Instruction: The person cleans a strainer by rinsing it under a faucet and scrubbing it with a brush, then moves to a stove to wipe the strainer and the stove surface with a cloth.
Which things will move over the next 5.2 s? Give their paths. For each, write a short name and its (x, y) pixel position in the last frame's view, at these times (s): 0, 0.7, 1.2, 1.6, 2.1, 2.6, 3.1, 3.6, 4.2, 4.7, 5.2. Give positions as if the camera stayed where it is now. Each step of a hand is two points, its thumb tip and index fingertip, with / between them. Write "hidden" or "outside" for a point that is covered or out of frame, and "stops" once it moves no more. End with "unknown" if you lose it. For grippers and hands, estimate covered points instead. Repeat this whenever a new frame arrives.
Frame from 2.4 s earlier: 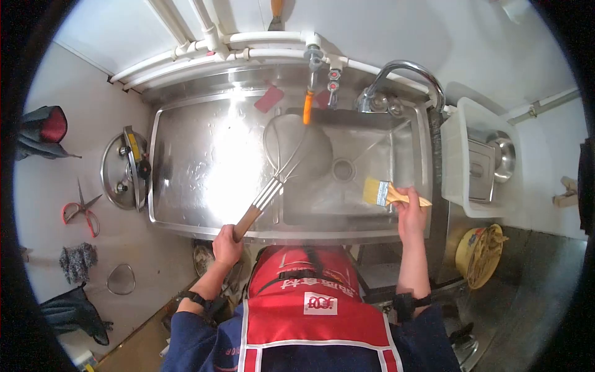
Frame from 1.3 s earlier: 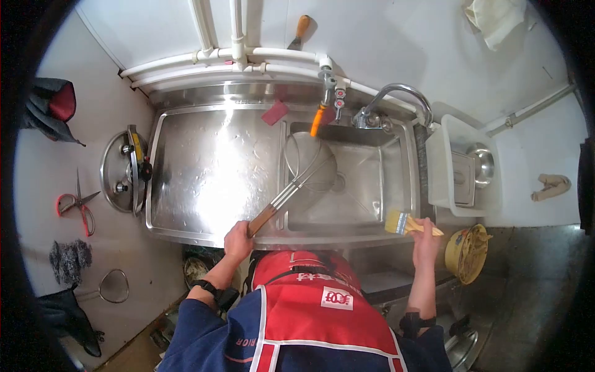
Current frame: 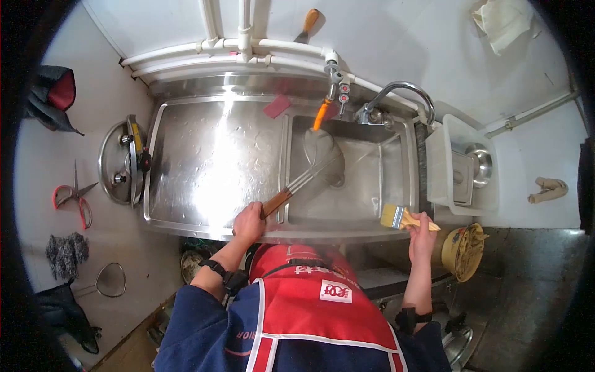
mesh strainer with wooden handle: (316, 166) (314, 168) (305, 175) (295, 166) (297, 175) (291, 163) (320, 182) (350, 185) (351, 183) (353, 176) (352, 174)
yellow-bristled wooden brush: (403, 219) (402, 220) (399, 215) (402, 218) (403, 218) (404, 218) (407, 218) (378, 181) (363, 169) (353, 174) (371, 177)
left hand: (260, 217)/(260, 209) (258, 222)/(257, 214) (247, 242)/(245, 235) (248, 238)/(244, 233) (248, 248)/(244, 243) (252, 241)/(247, 237) (257, 257)/(258, 248) (281, 263)/(288, 261) (291, 263)/(295, 262) (291, 259)/(295, 257) (284, 256)/(290, 258)
right hand: (425, 214)/(417, 215) (423, 215)/(415, 216) (420, 208)/(412, 210) (421, 212)/(414, 213) (422, 212)/(415, 214) (421, 212)/(413, 213) (425, 214)/(418, 215) (396, 185)/(390, 184) (384, 169)/(374, 170) (375, 162)/(365, 167) (372, 167)/(371, 173)

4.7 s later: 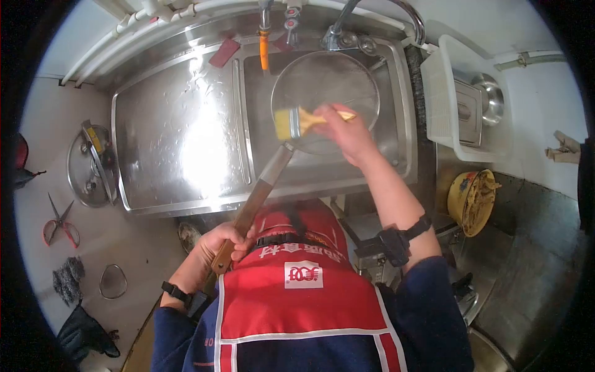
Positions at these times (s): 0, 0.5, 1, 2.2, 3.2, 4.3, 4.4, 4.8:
yellow-bristled wooden brush: (307, 121) (337, 120) (307, 87) (304, 94) (340, 121) (355, 75) (320, 105) (343, 82)
left hand: (241, 241)/(249, 236) (234, 238)/(244, 236) (231, 245)/(239, 247) (234, 241)/(244, 240) (243, 242)/(249, 236) (239, 238)/(253, 231) (237, 238)/(253, 230) (239, 243)/(248, 243)
right hand: (335, 100)/(323, 108) (336, 106)/(337, 114) (321, 87)/(315, 83) (319, 83)/(318, 81) (332, 115)/(332, 113) (363, 88)/(354, 83) (339, 122)/(325, 120) (342, 110)/(333, 101)

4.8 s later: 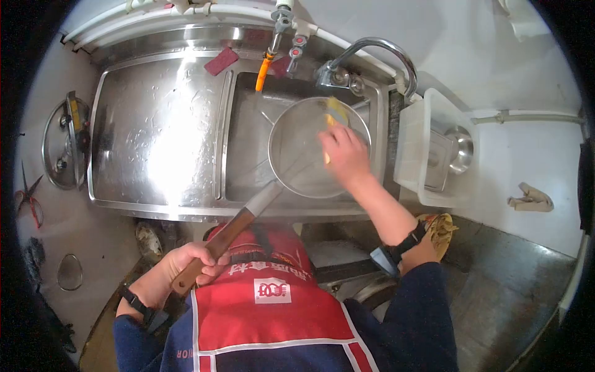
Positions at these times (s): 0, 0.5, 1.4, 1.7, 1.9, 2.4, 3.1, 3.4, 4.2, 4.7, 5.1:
mesh strainer with wooden handle: (303, 161) (290, 158) (287, 149) (282, 158) (276, 161) (286, 164) (284, 165) (283, 171) (263, 157) (247, 122) (241, 121)
yellow-bristled wooden brush: (333, 123) (327, 124) (299, 157) (303, 153) (338, 142) (294, 137) (279, 137) (296, 155) (290, 172) (305, 151) (255, 105)
left hand: (211, 261)/(219, 261) (211, 257)/(220, 255) (213, 253)/(220, 252) (218, 257)/(224, 254) (212, 257)/(219, 256) (210, 260)/(219, 260) (211, 264)/(217, 265) (210, 264)/(216, 266) (220, 244)/(227, 242) (230, 224)/(228, 225) (241, 221)/(234, 216)
right hand: (326, 149)/(319, 139) (329, 144)/(323, 136) (310, 157)/(307, 153) (315, 149)/(311, 145) (329, 143)/(329, 139) (304, 144)/(302, 138) (289, 148)/(288, 140) (303, 156)/(298, 150) (298, 179)/(296, 176) (314, 157)/(312, 153) (269, 113)/(267, 103)

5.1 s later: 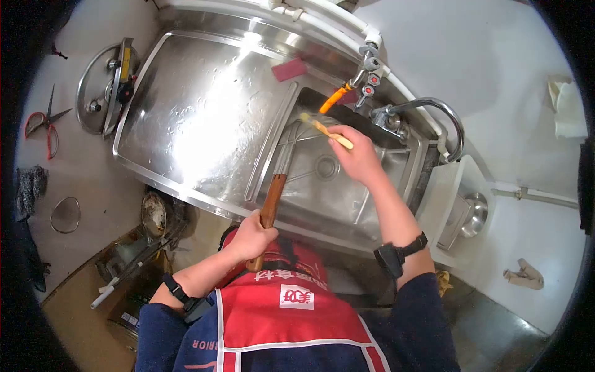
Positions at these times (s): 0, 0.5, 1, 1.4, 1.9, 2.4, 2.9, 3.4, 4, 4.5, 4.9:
mesh strainer with wooden handle: (302, 138) (321, 142) (310, 140) (310, 134) (298, 136) (296, 137) (310, 147) (312, 147) (307, 149) (297, 151) (292, 154)
yellow-bristled wooden brush: (324, 129) (358, 135) (349, 143) (332, 132) (341, 133) (344, 126) (336, 125) (335, 126) (346, 123) (345, 132) (347, 136)
left hand: (274, 231)/(266, 224) (266, 234)/(259, 217) (228, 193)/(228, 176) (218, 167)/(212, 157) (200, 149)/(202, 139) (197, 142)/(201, 132) (211, 136)/(213, 132) (211, 135)/(213, 133) (206, 149)/(210, 144) (201, 171)/(203, 163) (203, 185)/(202, 179)
right hand: (334, 142)/(334, 131) (366, 146)/(366, 141) (352, 150)/(352, 145) (340, 132)/(341, 130) (348, 133)/(349, 132) (352, 128)/(352, 127) (344, 129)/(345, 127) (345, 128)/(344, 127) (359, 124)/(357, 124) (358, 127)/(355, 127) (357, 131)/(355, 132)

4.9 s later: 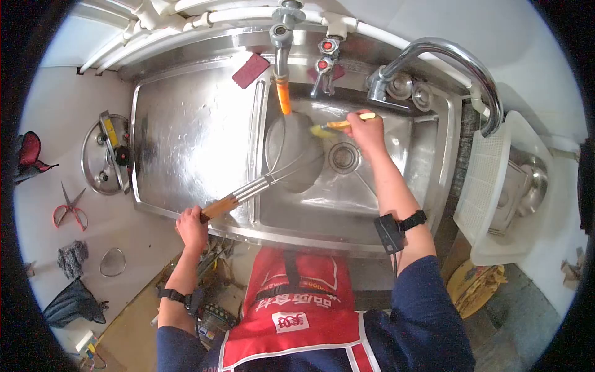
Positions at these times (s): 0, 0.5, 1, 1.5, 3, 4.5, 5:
mesh strainer with wooden handle: (288, 160) (290, 167) (286, 174) (291, 165) (290, 170) (276, 162) (278, 163)
yellow-bristled wooden brush: (338, 126) (334, 115) (328, 123) (319, 146) (331, 111) (306, 142) (328, 116)
left hand: (202, 220)/(200, 215) (209, 232)/(208, 227) (215, 242)/(213, 236) (220, 238)/(217, 231) (204, 233)/(203, 228) (206, 236)/(204, 231) (195, 228)/(193, 223)
right hand: (348, 115)/(349, 116) (346, 110)/(344, 112) (340, 114)/(339, 116) (326, 132)/(326, 133) (343, 106)/(340, 106) (327, 134)/(324, 133) (336, 120)/(336, 113)

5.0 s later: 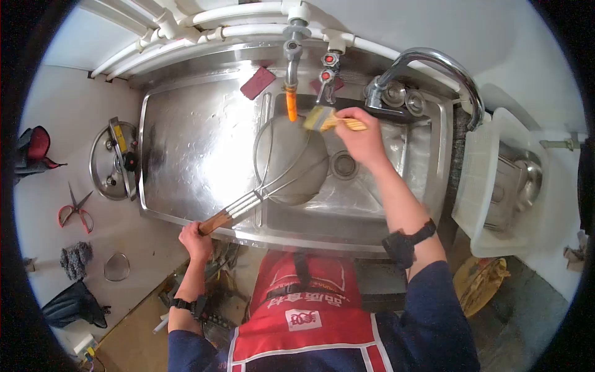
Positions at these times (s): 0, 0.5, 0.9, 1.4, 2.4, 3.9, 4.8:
mesh strainer with wooden handle: (284, 169) (278, 160) (278, 158) (286, 172) (275, 150) (287, 207) (276, 201)
yellow-bristled wooden brush: (331, 121) (321, 136) (335, 158) (386, 193) (392, 249) (397, 265) (395, 268)
left hand: (203, 231)/(202, 227) (203, 235)/(204, 231) (207, 235)/(206, 233) (210, 240)/(208, 238) (217, 230)/(215, 226) (237, 272)/(240, 276) (237, 264)/(241, 270)
right hand: (338, 124)/(338, 118) (326, 129)/(326, 128) (347, 154)/(344, 153) (403, 199)/(400, 194) (407, 263)/(407, 255) (414, 280)/(413, 272) (410, 283)/(412, 275)

